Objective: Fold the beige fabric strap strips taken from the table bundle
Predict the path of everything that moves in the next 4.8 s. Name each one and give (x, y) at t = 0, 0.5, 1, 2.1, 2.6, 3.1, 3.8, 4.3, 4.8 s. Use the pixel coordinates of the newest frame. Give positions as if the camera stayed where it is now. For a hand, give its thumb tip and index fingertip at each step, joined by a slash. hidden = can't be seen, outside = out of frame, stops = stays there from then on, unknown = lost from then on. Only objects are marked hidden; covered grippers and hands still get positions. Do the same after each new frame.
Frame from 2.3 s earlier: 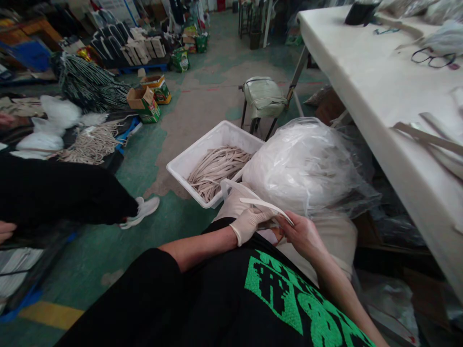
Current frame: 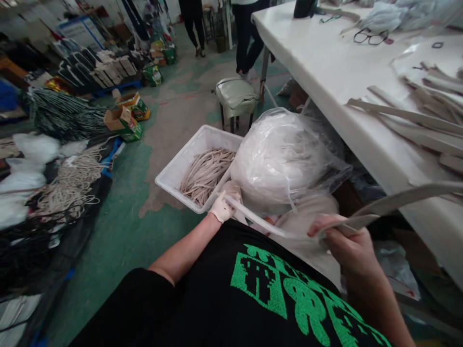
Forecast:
bunch of beige straps: (356, 222) (340, 190) (349, 173) (349, 189) (372, 190) (345, 191) (339, 213) (339, 216) (286, 194)
beige strap in clear sleeve: (271, 229) (264, 246) (271, 245) (267, 238) (268, 235) (237, 205) (209, 146) hidden hidden
clear plastic sleeve: hidden hidden hidden hidden hidden hidden hidden (301, 197) (273, 226)
left hand: (229, 190)/(236, 191) (257, 191)/(261, 187) (279, 216)/(281, 217) (284, 221)/(277, 223) (291, 222)/(284, 227) (210, 187)/(219, 182) (216, 151)/(213, 141) (291, 192)/(292, 194) (271, 215)/(285, 215)
right hand: (317, 225)/(313, 232) (313, 190)/(300, 194) (319, 172)/(304, 173) (321, 187)/(313, 194) (337, 180)/(332, 187) (323, 182)/(319, 186) (325, 205)/(314, 208) (331, 206)/(316, 209) (279, 192)/(271, 203)

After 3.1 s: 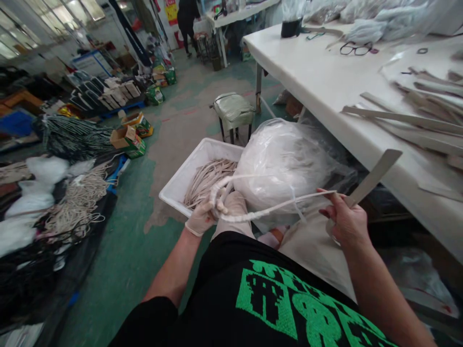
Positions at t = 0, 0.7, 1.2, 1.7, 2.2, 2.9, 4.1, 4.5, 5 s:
bunch of beige straps: (352, 199) (350, 221) (350, 225) (292, 204) (294, 190) (291, 191) (297, 186) (319, 196) (333, 229)
beige strap in clear sleeve: (242, 218) (211, 159) hidden hidden hidden hidden hidden hidden hidden
clear plastic sleeve: hidden hidden (308, 206) (281, 238) (270, 205) (282, 210) (288, 219) (286, 221) (287, 200)
left hand: (214, 201)/(223, 195) (218, 164)/(215, 154) (296, 201)/(298, 203) (278, 227)/(292, 227) (266, 205)/(276, 206) (289, 213)/(284, 209) (297, 249)/(294, 252) (293, 219)/(287, 223) (301, 204)/(294, 210)
right hand: (328, 190)/(324, 194) (333, 214)/(322, 217) (340, 214)/(325, 217) (285, 202)/(277, 214) (278, 190)/(281, 196) (279, 191)/(280, 197) (286, 184)/(289, 191) (312, 192)/(296, 202) (313, 225)/(306, 224)

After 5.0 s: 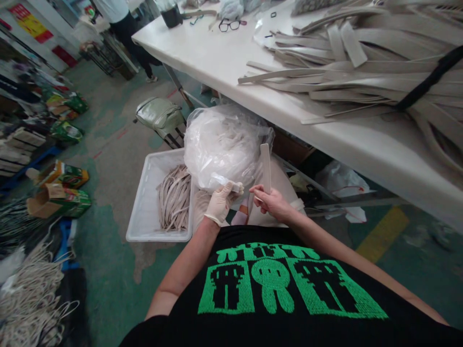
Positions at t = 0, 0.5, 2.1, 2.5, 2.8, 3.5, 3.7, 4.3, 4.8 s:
bunch of beige straps: (267, 185) (259, 188) (233, 208) (221, 216) (226, 214) (251, 219) (238, 215) (256, 210) (244, 213)
beige strap: hidden (241, 191) (201, 211) (183, 225) (200, 222) (227, 220) (216, 218) (216, 214) (214, 215)
clear plastic sleeve: (224, 182) (226, 186) (180, 192) (125, 266) (163, 229) (193, 209) (188, 207) (181, 219) (179, 220)
left hand: (234, 180)/(235, 187) (245, 185)/(243, 190) (217, 216)/(212, 211) (174, 226)/(181, 218) (185, 220)/(192, 215) (199, 203)/(205, 209) (193, 203)/(200, 205) (201, 205)/(211, 205) (211, 207)/(224, 208)
right hand: (253, 190)/(251, 191) (253, 189)/(247, 175) (225, 214)/(232, 222) (214, 222)/(222, 227) (212, 221)/(228, 229) (239, 225)/(247, 231) (232, 220)/(235, 224) (244, 216)/(254, 222) (237, 219)/(242, 225)

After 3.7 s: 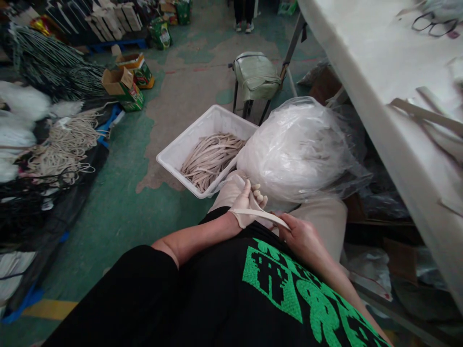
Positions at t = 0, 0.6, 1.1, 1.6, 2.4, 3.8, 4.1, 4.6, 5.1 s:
bunch of beige straps: (286, 225) (316, 238) (298, 230) (307, 233) (313, 238) (299, 234) (335, 230) (405, 241) (384, 188)
beige strap: (260, 209) (269, 208) (265, 206) (274, 213) (278, 215) (284, 217) (275, 220) (277, 247) (289, 245)
clear plastic sleeve: (242, 180) (234, 185) (232, 185) (248, 193) (263, 202) (270, 202) (270, 216) (282, 249) (294, 247)
left hand: (248, 180)/(255, 187) (264, 190)/(271, 197) (274, 199)/(280, 209) (267, 190)/(272, 199) (271, 193)/(278, 203) (281, 197)/(295, 206) (253, 187)/(263, 192) (269, 172)/(274, 169) (310, 210)/(306, 207)
right hand: (278, 224)/(274, 228) (298, 232)/(299, 243) (287, 228)/(284, 236) (287, 224)/(291, 240) (292, 231)/(296, 244) (286, 230)/(279, 222) (311, 223)/(302, 224) (381, 233)/(349, 230) (372, 183)/(334, 182)

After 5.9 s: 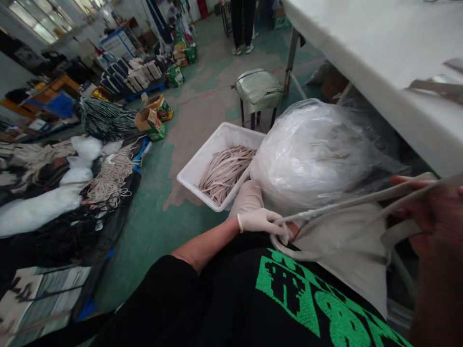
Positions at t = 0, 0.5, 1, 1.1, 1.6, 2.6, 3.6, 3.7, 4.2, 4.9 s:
bunch of beige straps: (412, 198) (380, 218) (373, 242) (368, 240) (381, 244) (376, 237) (312, 194) (312, 194) (351, 177) (369, 198)
beige strap: (289, 251) (209, 167) hidden hidden hidden hidden hidden hidden hidden hidden
clear plastic sleeve: (293, 253) (202, 155) hidden hidden hidden hidden hidden hidden hidden hidden
clear plastic sleeve: hidden hidden hidden hidden hidden (295, 169) (290, 203) (290, 202) (299, 197) (317, 196)
left hand: (292, 233)/(288, 238) (204, 141)/(206, 129) (272, 150)/(271, 144) (295, 165)/(294, 156) (292, 161)/(291, 163) (298, 168)/(294, 170) (286, 211)/(286, 188) (285, 210)/(284, 186) (278, 208)/(279, 207) (303, 208)/(307, 201)
right hand: (414, 177)/(399, 192) (371, 206)/(346, 209) (361, 234)/(337, 233) (361, 233)/(337, 232) (372, 237)/(344, 232) (366, 229)/(341, 227) (293, 193)/(295, 202) (293, 192)/(296, 198) (325, 173)/(328, 181) (334, 199)/(346, 220)

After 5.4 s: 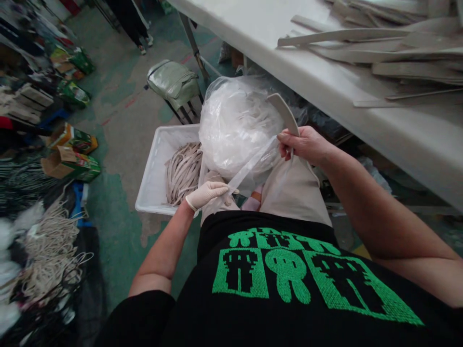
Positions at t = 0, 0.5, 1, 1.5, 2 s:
bunch of beige straps: (293, 129) (279, 127) (275, 147) (244, 203) (238, 198)
clear plastic sleeve: (250, 166) (245, 178) (116, 179) (195, 190) (216, 197)
left hand: (230, 192)/(236, 194) (238, 214)/(239, 216) (112, 177)/(113, 170) (200, 187)/(201, 184) (203, 184)/(207, 183)
right hand: (270, 136)/(282, 150) (259, 129)/(271, 144) (262, 147)/(263, 166) (232, 210)/(249, 222) (229, 205)/(243, 217)

